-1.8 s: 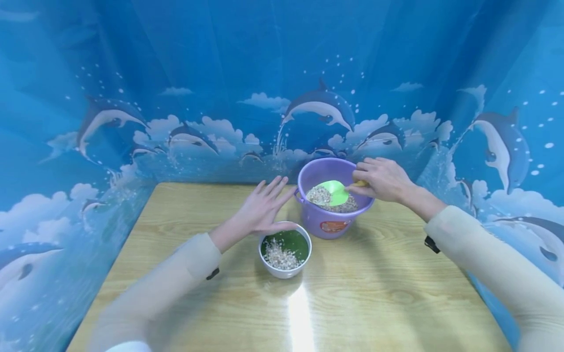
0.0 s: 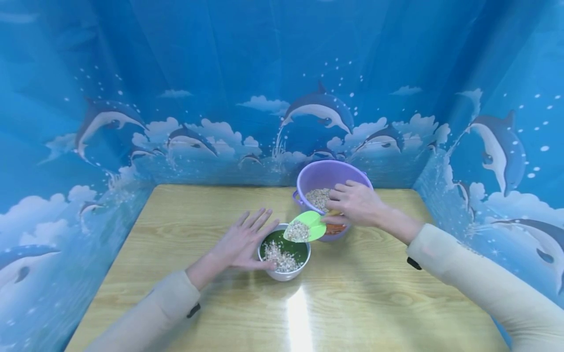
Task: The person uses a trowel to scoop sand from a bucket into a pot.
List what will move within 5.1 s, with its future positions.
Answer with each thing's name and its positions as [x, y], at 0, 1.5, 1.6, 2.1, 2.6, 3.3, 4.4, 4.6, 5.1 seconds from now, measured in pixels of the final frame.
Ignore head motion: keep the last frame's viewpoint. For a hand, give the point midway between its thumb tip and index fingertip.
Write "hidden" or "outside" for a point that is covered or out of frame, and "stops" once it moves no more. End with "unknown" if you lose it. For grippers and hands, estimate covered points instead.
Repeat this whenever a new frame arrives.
green toy trowel with yellow handle: [315, 224] [310, 227] [310, 227] [308, 225] [309, 223] [313, 222] [326, 202] [329, 197] [338, 191]
left hand: [277, 243] [277, 243] [277, 243] [277, 244] [277, 243] [278, 243] [289, 225] [294, 220] [302, 211]
right hand: [325, 218] [316, 220] [315, 220] [312, 217] [313, 213] [321, 208] [343, 194] [347, 191] [355, 186]

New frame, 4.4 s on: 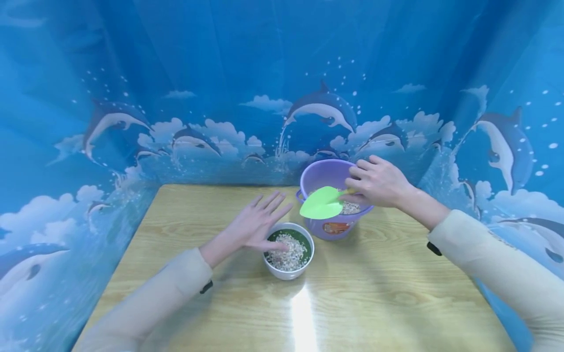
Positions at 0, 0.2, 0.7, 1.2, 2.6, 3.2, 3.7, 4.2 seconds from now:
green toy trowel with yellow handle: [329, 201] [332, 197] [341, 190] [343, 187] [337, 187] [339, 183] [339, 185] [333, 189]
left hand: [292, 224] [297, 219] [305, 210] [313, 201] unknown
right hand: [346, 193] [350, 190] [358, 185] [361, 182] [347, 181] [346, 176] [342, 177] [337, 183]

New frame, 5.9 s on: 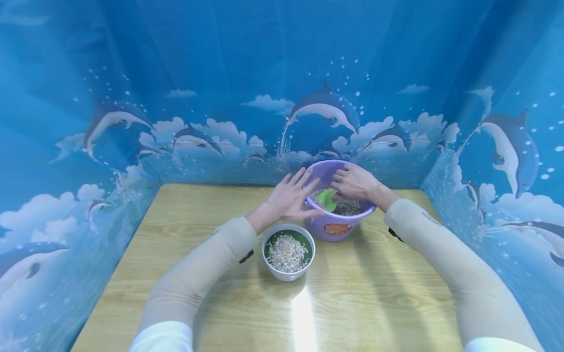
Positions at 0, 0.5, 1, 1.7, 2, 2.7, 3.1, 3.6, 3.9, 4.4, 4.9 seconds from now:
green toy trowel with yellow handle: [329, 198] [329, 199] [332, 199] [334, 197] [335, 196] [340, 195] [341, 195] [344, 195] [345, 196] [345, 195] [339, 200]
right hand: [334, 194] [336, 195] [342, 194] [345, 193] [347, 193] [353, 192] [356, 193] [358, 193] [360, 193] [359, 193] [351, 196]

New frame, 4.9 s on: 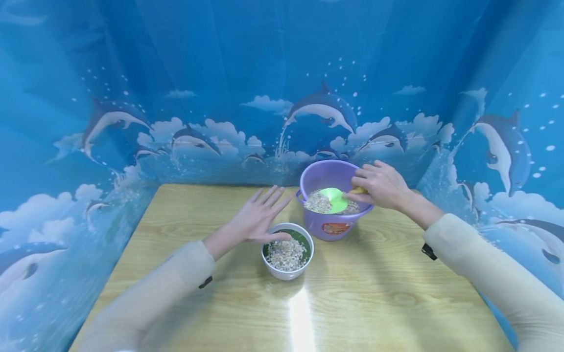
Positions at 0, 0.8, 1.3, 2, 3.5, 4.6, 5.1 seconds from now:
green toy trowel with yellow handle: [337, 199] [326, 211] [322, 220] [318, 227] [316, 225] [319, 220] [321, 214]
left hand: [292, 216] [281, 237] [279, 242] [279, 244] [279, 244] [280, 244] [284, 238]
right hand: [349, 195] [339, 205] [336, 212] [329, 219] [319, 215] [326, 207] [332, 203]

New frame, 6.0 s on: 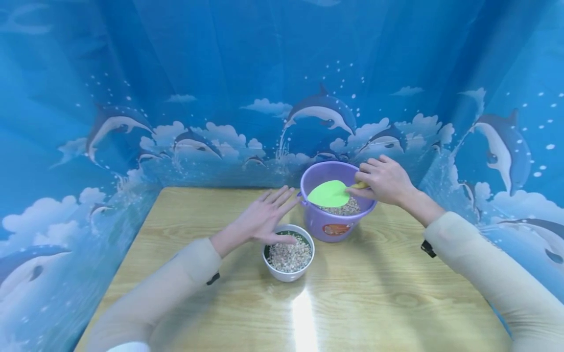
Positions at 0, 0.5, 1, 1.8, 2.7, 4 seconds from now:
left hand: [298, 217] [305, 209] [312, 204] [315, 196] unknown
right hand: [352, 189] [359, 186] [355, 187] [353, 183] [350, 178] [333, 189]

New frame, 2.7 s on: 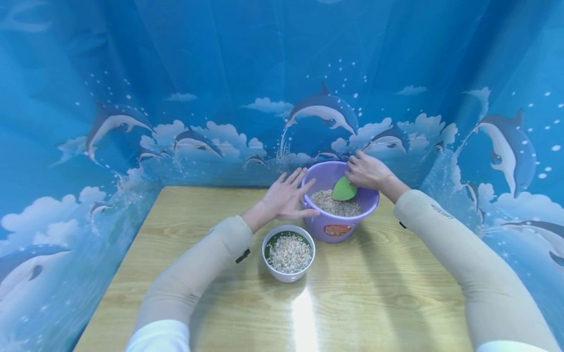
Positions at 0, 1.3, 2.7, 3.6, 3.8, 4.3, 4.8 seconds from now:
green toy trowel with yellow handle: [346, 188] [330, 196] [328, 201] [332, 200] [333, 201] [335, 199] [338, 196]
right hand: [351, 178] [334, 189] [333, 196] [342, 196] [343, 195] [347, 193] [351, 192]

